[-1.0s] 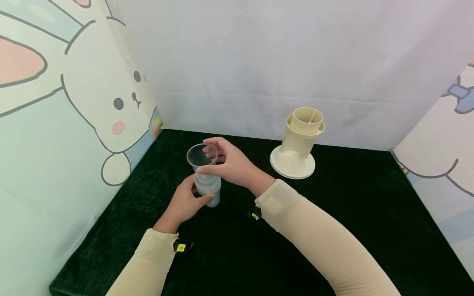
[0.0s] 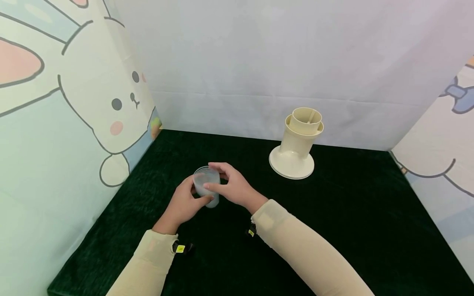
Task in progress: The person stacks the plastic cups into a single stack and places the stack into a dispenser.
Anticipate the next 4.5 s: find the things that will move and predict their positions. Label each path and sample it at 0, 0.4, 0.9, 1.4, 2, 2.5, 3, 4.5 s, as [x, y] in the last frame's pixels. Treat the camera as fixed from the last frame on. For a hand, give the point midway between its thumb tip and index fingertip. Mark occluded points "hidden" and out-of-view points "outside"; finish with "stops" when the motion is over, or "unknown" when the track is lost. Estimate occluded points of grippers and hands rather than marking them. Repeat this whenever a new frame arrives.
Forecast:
stack of clear plastic cups: [209, 190] [208, 188] [208, 187] [208, 186] [239, 173] [272, 139] [297, 112] [314, 104]
left hand: [209, 186] [209, 186] [198, 182] [197, 179] [231, 163] [268, 125] [294, 90] [313, 93]
right hand: [207, 174] [207, 176] [211, 177] [212, 178] [244, 162] [280, 126] [309, 92] [324, 94]

